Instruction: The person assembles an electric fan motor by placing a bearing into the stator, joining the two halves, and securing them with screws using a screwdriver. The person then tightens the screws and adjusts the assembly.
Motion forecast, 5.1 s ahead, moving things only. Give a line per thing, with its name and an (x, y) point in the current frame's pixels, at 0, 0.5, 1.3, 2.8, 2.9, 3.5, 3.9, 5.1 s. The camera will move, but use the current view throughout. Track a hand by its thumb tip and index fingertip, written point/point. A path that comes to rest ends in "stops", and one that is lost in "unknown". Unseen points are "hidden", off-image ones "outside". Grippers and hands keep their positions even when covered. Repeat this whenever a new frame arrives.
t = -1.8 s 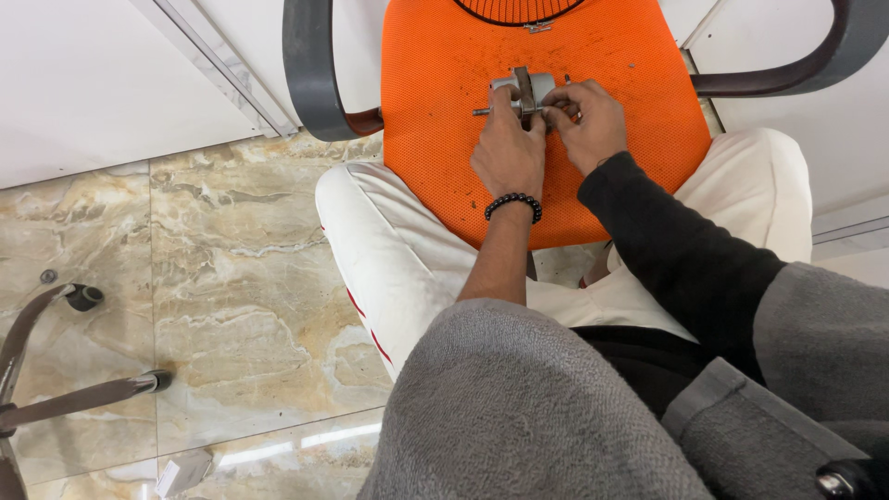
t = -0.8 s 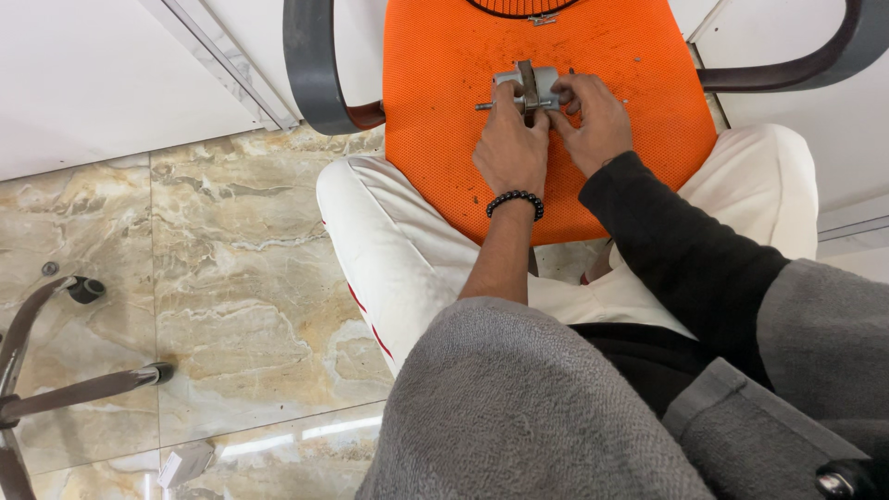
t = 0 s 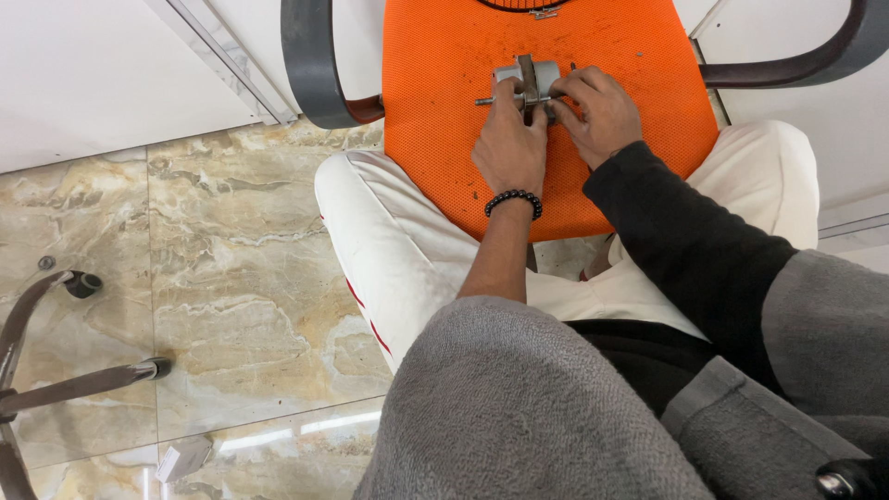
right hand: (553, 105)/(558, 90) (553, 105)/(557, 90) (554, 106)/(560, 93) (617, 99)/(603, 82) (619, 105)/(602, 89) (614, 107)/(599, 93) (613, 108)/(598, 93) (615, 86)/(604, 84)

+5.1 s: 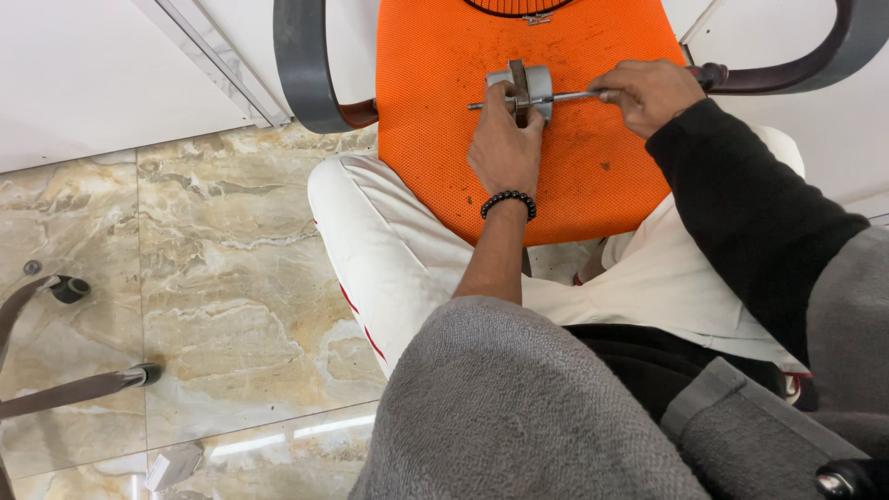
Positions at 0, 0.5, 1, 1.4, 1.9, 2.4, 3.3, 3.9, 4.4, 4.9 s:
screwdriver with red and black handle: (633, 87) (629, 105) (629, 87) (628, 107) (625, 88) (629, 98) (618, 111) (618, 104) (620, 96) (621, 93)
right hand: (609, 90)/(599, 88) (595, 114)/(596, 108) (595, 92)/(595, 92) (576, 116)/(585, 98) (595, 91)/(590, 98) (580, 104)/(584, 98) (594, 122)/(612, 78) (672, 124)/(675, 89) (703, 73)/(693, 85) (720, 77)/(696, 67)

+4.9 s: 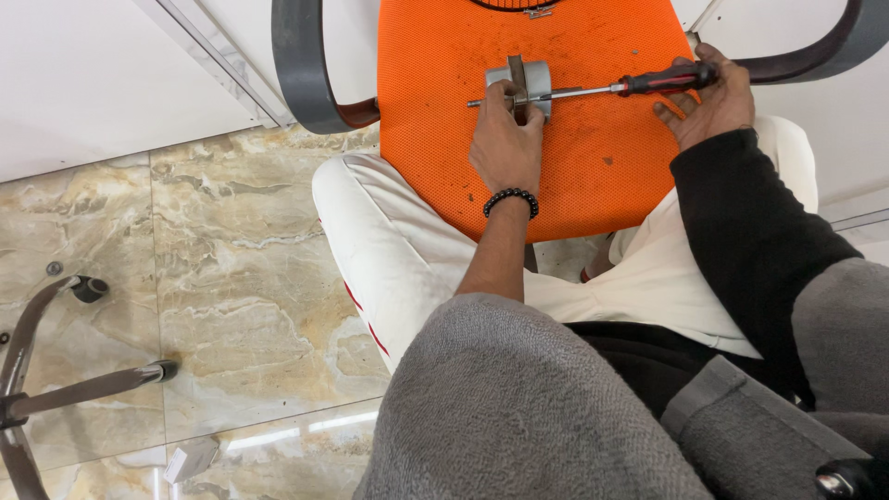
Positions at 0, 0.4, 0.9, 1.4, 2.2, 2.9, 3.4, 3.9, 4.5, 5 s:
right hand: (726, 67)/(700, 58) (718, 66)/(696, 57) (717, 60)/(694, 53) (712, 59)/(693, 56) (714, 59)/(686, 60) (713, 61)/(690, 59) (712, 60)/(685, 52) (712, 72)/(690, 53) (705, 69)/(686, 47) (704, 59)/(687, 45)

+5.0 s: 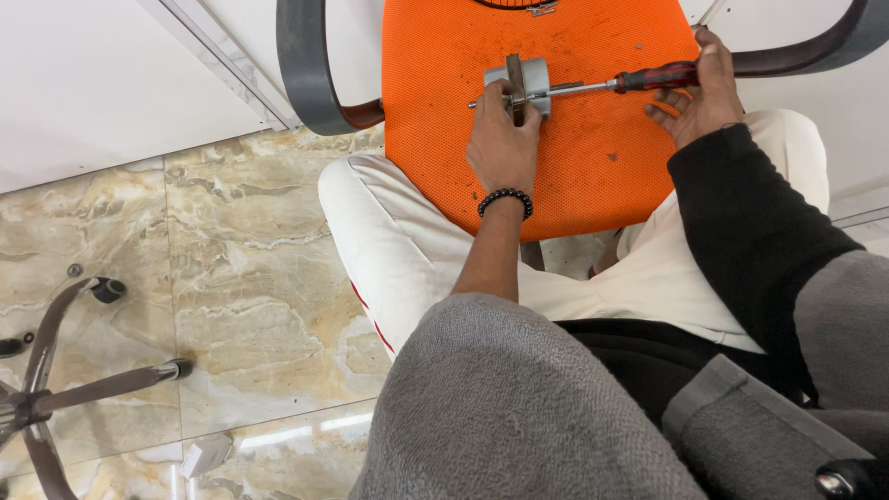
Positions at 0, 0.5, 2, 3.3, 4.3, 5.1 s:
left hand: (529, 105)/(509, 90) (515, 106)/(501, 88) stops
right hand: (715, 49)/(698, 34) (704, 67)/(692, 45) (696, 64)/(694, 40) (699, 59)/(689, 46) (705, 67)/(693, 47) (701, 56)/(693, 40)

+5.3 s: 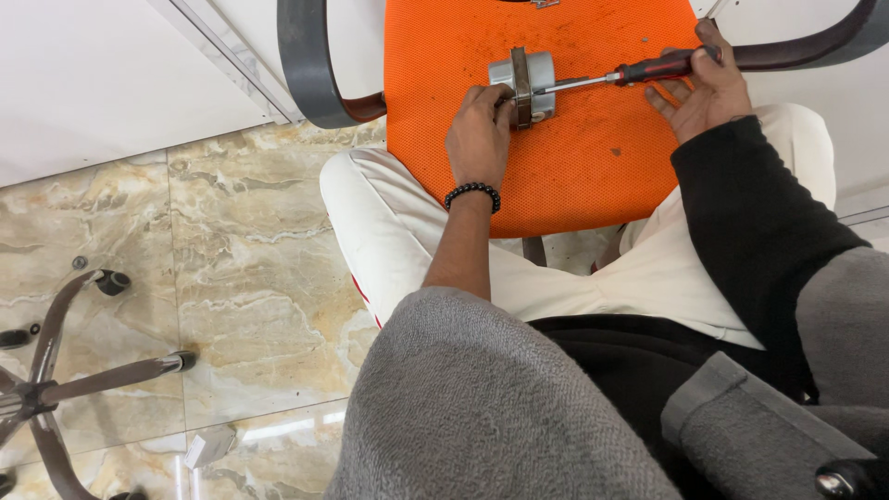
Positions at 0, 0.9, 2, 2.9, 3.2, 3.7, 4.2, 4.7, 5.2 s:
right hand: (707, 50)/(701, 25) (703, 48)/(691, 40) (701, 45)/(689, 39) (706, 43)/(688, 41) (701, 48)/(685, 46) (707, 60)/(685, 51) (697, 52)/(682, 54) (701, 54)/(669, 61) (689, 55)/(670, 56)

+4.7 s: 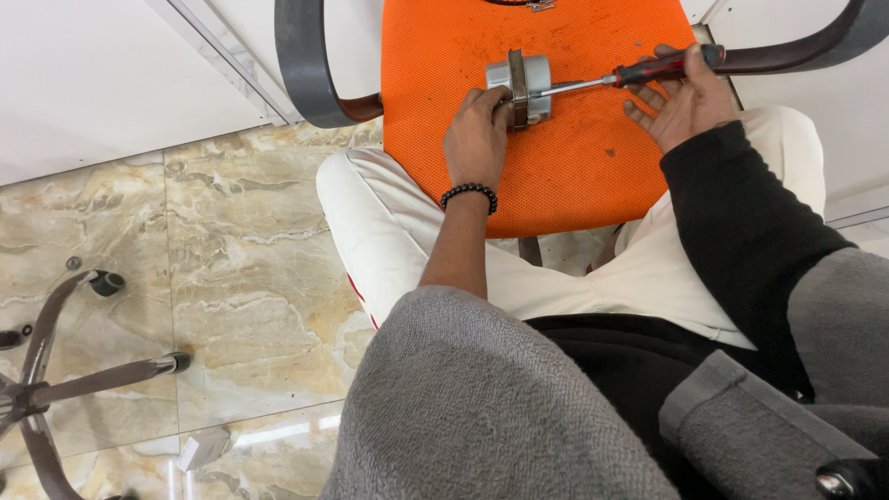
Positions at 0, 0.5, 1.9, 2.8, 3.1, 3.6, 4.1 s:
right hand: (698, 55)/(667, 62) (686, 56)/(668, 58) (676, 58)/(656, 56) (662, 66)/(657, 63) (666, 63)/(652, 64) (674, 69)/(655, 65) (672, 69)/(654, 61)

